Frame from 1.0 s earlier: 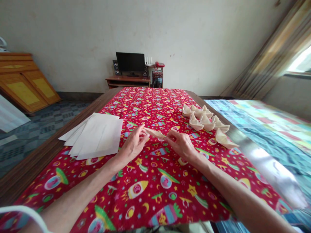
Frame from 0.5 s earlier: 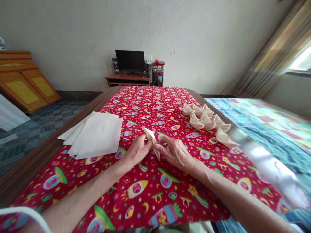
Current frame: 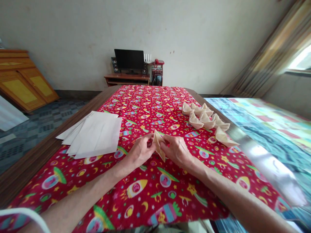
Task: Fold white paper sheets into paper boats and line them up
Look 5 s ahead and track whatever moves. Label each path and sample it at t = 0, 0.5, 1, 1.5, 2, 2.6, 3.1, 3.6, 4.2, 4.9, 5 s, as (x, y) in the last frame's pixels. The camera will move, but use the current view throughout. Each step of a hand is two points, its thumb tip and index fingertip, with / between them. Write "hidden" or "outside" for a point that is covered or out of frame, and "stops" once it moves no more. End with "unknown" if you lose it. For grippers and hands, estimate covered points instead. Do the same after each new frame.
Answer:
folded white paper boat: (158, 144) (158, 144) (156, 141) (160, 140) (199, 126) (226, 136) stops
left hand: (155, 143)/(159, 138) (157, 143)/(159, 139) (158, 139)/(155, 138) (160, 142)/(162, 140) (159, 147)/(160, 137) (156, 150)/(161, 147) (155, 150)/(161, 148) (155, 150)/(162, 149) (136, 142)/(142, 138) (112, 148)/(116, 142) (111, 148)/(115, 146)
right hand: (162, 143)/(165, 148) (164, 144)/(167, 148) (163, 142)/(161, 135) (164, 142)/(160, 143) (204, 126)/(201, 128) (233, 131)/(232, 134) (228, 136)/(230, 141) (228, 130)/(229, 136) (175, 148)/(180, 153) stops

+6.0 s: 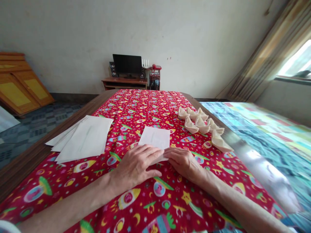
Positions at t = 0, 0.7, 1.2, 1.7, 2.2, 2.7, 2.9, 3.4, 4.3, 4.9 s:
left hand: (161, 174)/(164, 154) (142, 165)/(146, 164) (143, 144)/(135, 151) (144, 140)/(140, 144) (151, 139)/(155, 131) (159, 158)/(162, 147) (159, 159)/(164, 149) (157, 160)/(164, 150) (144, 154)/(148, 149) (140, 147)/(148, 138)
right hand: (169, 158)/(163, 159) (175, 161)/(171, 163) (169, 143)/(172, 150) (165, 137)/(169, 140) (165, 137)/(169, 140) (165, 137)/(169, 140) (166, 137)/(169, 139) (159, 162)/(157, 146) (155, 154)/(153, 154) (155, 150)/(154, 151)

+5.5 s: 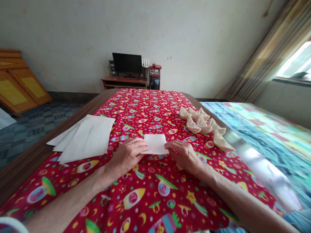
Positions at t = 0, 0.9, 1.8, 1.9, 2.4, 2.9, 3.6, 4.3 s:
white paper sheet: (155, 144) (155, 141) (154, 141) (154, 140) (155, 140) (154, 140) (155, 141) (157, 135)
left hand: (145, 151)/(150, 150) (147, 142)/(143, 148) (147, 141)/(143, 143) (146, 139)/(145, 136) (159, 156)/(164, 145) (158, 155)/(162, 144) (146, 156)/(150, 147) (142, 149)/(150, 137)
right hand: (169, 149)/(165, 149) (165, 143)/(169, 148) (166, 140)/(168, 142) (166, 141)/(168, 143) (165, 140)/(168, 143) (161, 165)/(157, 147) (170, 155)/(165, 148) (166, 137)/(168, 140)

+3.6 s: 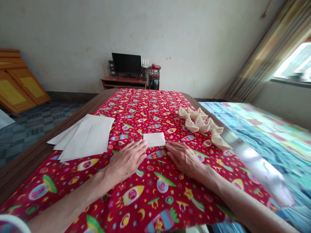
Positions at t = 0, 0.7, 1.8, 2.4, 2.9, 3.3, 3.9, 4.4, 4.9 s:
left hand: (145, 154)/(149, 146) (141, 148)/(149, 136) (151, 145)/(149, 148) (150, 146)/(148, 148) (151, 145)/(148, 148) (150, 145)/(147, 148) (152, 148)/(159, 147) (149, 155)/(161, 149) (134, 159)/(148, 152)
right hand: (169, 153)/(163, 147) (165, 136)/(167, 139) (170, 155)/(163, 152) (169, 157)/(164, 153) (167, 154)/(162, 151) (164, 153)/(160, 149) (162, 153)/(160, 149) (167, 154)/(165, 153) (167, 154)/(164, 152)

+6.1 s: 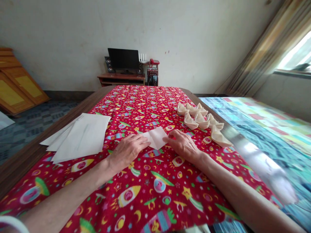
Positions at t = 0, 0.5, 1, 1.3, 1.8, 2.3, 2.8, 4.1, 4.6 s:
white paper sheet: (155, 138) (154, 145) (152, 143) (151, 143) (151, 141) (152, 141) (154, 142) stops
left hand: (144, 147)/(152, 145) (136, 153)/(151, 147) (137, 155)/(150, 150) (137, 156)/(151, 149) (140, 159)/(155, 151) (140, 159)/(154, 151) (138, 160)/(154, 152) (154, 150)/(154, 149) (154, 150)/(156, 132)
right hand: (168, 142)/(164, 140) (159, 160)/(154, 160) (158, 146)/(161, 148) (157, 145)/(160, 148) (157, 145)/(161, 147) (158, 143)/(160, 143) (158, 172)/(152, 152) (164, 146)/(168, 142) (166, 145)/(169, 145)

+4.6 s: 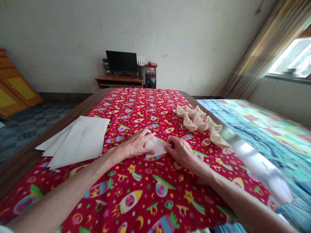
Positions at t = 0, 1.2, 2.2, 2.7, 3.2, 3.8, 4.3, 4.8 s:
white paper sheet: (156, 146) (154, 143) (153, 143) (154, 143) (153, 142) (152, 143) (153, 142) (155, 137)
left hand: (154, 153)/(156, 134) (153, 147)/(152, 131) (145, 143)/(149, 145) (144, 153)/(155, 144) (152, 158)/(158, 146) (139, 149)/(144, 145) (147, 142)/(147, 131) (146, 134)/(152, 124)
right hand: (167, 148)/(169, 148) (163, 139)/(163, 140) (162, 144)/(163, 147) (163, 149)/(163, 150) (158, 160)/(155, 145) (166, 152)/(164, 149) (162, 143)/(163, 131) (165, 135)/(166, 137)

